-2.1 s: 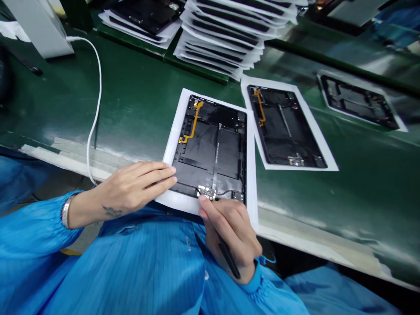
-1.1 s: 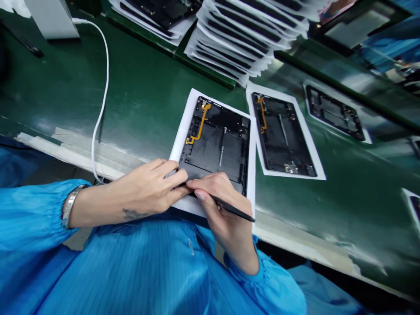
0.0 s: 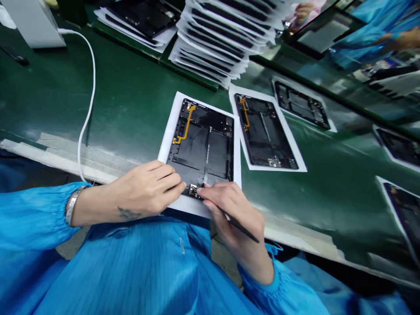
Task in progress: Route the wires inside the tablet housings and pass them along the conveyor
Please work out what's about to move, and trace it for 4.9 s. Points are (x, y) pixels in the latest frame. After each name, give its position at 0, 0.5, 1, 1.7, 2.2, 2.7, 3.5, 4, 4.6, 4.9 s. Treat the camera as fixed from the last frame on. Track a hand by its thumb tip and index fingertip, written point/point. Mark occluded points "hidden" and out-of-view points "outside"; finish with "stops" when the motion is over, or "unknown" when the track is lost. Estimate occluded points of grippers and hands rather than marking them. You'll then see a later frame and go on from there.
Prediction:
black tablet housing with orange cable on white sheet: (202, 151) (203, 149) (202, 155) (190, 88) outside (149, 3) outside stops
black tablet housing with orange cable on white sheet: (265, 131) (265, 131) (265, 131) (265, 131) (265, 131) (265, 131) (256, 127) (264, 126) (214, 162) (213, 163)
black tweezers: (232, 220) (228, 235) (194, 225) (188, 218) (200, 215) (210, 212) (266, 172) (265, 168) (193, 236) (188, 237)
left hand: (177, 188)/(180, 184) (174, 198)/(178, 189) (159, 195)/(158, 199) (141, 52)/(128, 60) outside outside (238, 152)/(242, 157) (237, 151)/(249, 156) (179, 164)/(184, 163) (182, 200)/(177, 194)
right hand: (204, 202)/(195, 197) (203, 213)/(193, 207) (179, 211)/(181, 201) (195, 193)/(178, 193) unknown

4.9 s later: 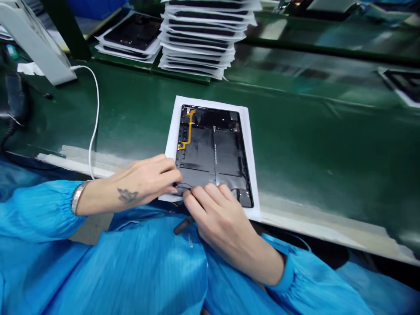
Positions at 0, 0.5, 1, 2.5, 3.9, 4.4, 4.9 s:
black tweezers: (185, 224) (207, 223) (188, 207) (179, 219) hidden hidden hidden
left hand: (176, 189)/(173, 185) (169, 182)/(169, 189) (169, 184)/(174, 179) (155, 192)/(172, 180) (170, 189)/(179, 165) (169, 189)/(179, 166) (161, 185)/(169, 162)
right hand: (192, 199)/(187, 204) (198, 193)/(190, 188) (185, 186)/(177, 193) (184, 194)/(170, 188) (182, 190)/(173, 182) (178, 194)/(176, 190) (202, 184)/(189, 167)

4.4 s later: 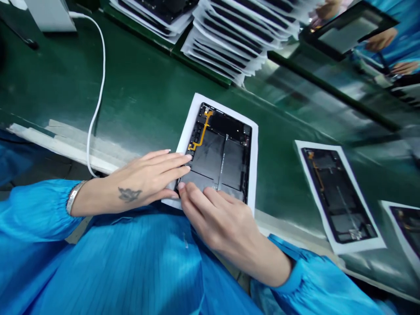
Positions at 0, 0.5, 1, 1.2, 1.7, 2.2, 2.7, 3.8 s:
black tablet housing with orange cable on white sheet: (218, 157) (219, 159) (225, 164) (224, 162) (224, 162) (223, 161) (224, 161) (227, 165)
black tweezers: hidden hidden (226, 263) (208, 236) (246, 226) (228, 216) (257, 235) (260, 264)
left hand: (178, 194)/(190, 170) (169, 188)/(181, 164) (163, 192)/(180, 187) (164, 190)/(180, 187) (175, 197)/(194, 189) (175, 198)/(185, 192) (179, 198)/(191, 193) (184, 208)/(183, 202)
right hand: (188, 202)/(183, 195) (218, 198)/(211, 179) (192, 222)/(193, 209) (195, 210)/(194, 202) (210, 206)/(204, 200) (196, 198)/(188, 200) (221, 211)/(215, 211) (228, 229)/(214, 219)

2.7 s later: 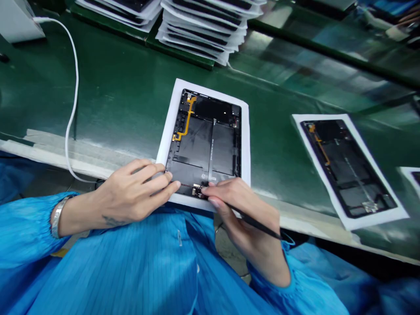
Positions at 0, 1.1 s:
black tweezers: (244, 217) (247, 246)
left hand: (165, 190)/(178, 183) (172, 199)/(172, 194)
right hand: (209, 197)/(200, 198) (214, 214)/(200, 206)

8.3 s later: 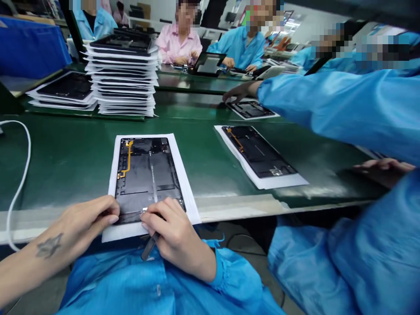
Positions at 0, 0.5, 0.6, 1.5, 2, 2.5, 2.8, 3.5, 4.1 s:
black tablet housing with orange cable on white sheet: (147, 178) (148, 175) (144, 177) (148, 176) (149, 175) (149, 177) (143, 175) (133, 177) (134, 174)
black tweezers: (151, 244) (133, 235) (132, 235) (135, 240) (127, 244) (126, 244) (133, 222) hidden hidden
left hand: (119, 213)/(110, 222) (116, 211)/(121, 200) (111, 206)/(115, 193) (111, 208)/(112, 211) (107, 216)/(112, 214) (100, 231)/(117, 210) (105, 227)/(118, 217) (113, 220)/(121, 194) (114, 219)/(121, 195)
right hand: (147, 222)/(141, 221) (125, 215)/(121, 220) (125, 212)/(121, 219) (133, 214)/(117, 211) (130, 216)/(116, 215) (121, 222)/(116, 214) (119, 232)/(117, 194) (135, 211)/(117, 206) (122, 221)/(118, 213)

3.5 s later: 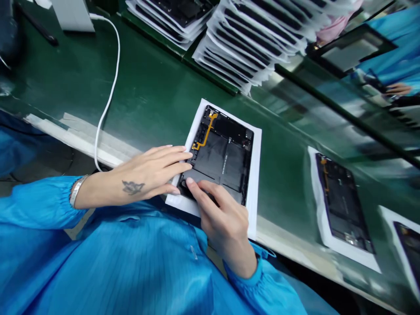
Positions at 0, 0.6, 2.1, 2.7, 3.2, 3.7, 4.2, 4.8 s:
black tablet housing with orange cable on white sheet: (219, 160) (222, 158) (226, 164) (226, 163) (225, 160) (227, 162) (228, 161) (224, 166)
black tweezers: hidden hidden (212, 245) (243, 228) (230, 209) (257, 231) (233, 251) (197, 213)
left hand: (178, 189)/(193, 168) (178, 189)/(191, 169) (169, 186)/(184, 182) (176, 191)/(196, 187) (179, 192)/(190, 188) (174, 188)/(192, 189) (188, 194)/(202, 192) (164, 189)/(174, 194)
right hand: (201, 193)/(187, 179) (190, 198)/(183, 185) (196, 214)/(198, 203) (210, 204)/(205, 199) (203, 193)/(195, 195) (223, 206)/(218, 207) (210, 219)/(205, 215) (204, 203)/(198, 202)

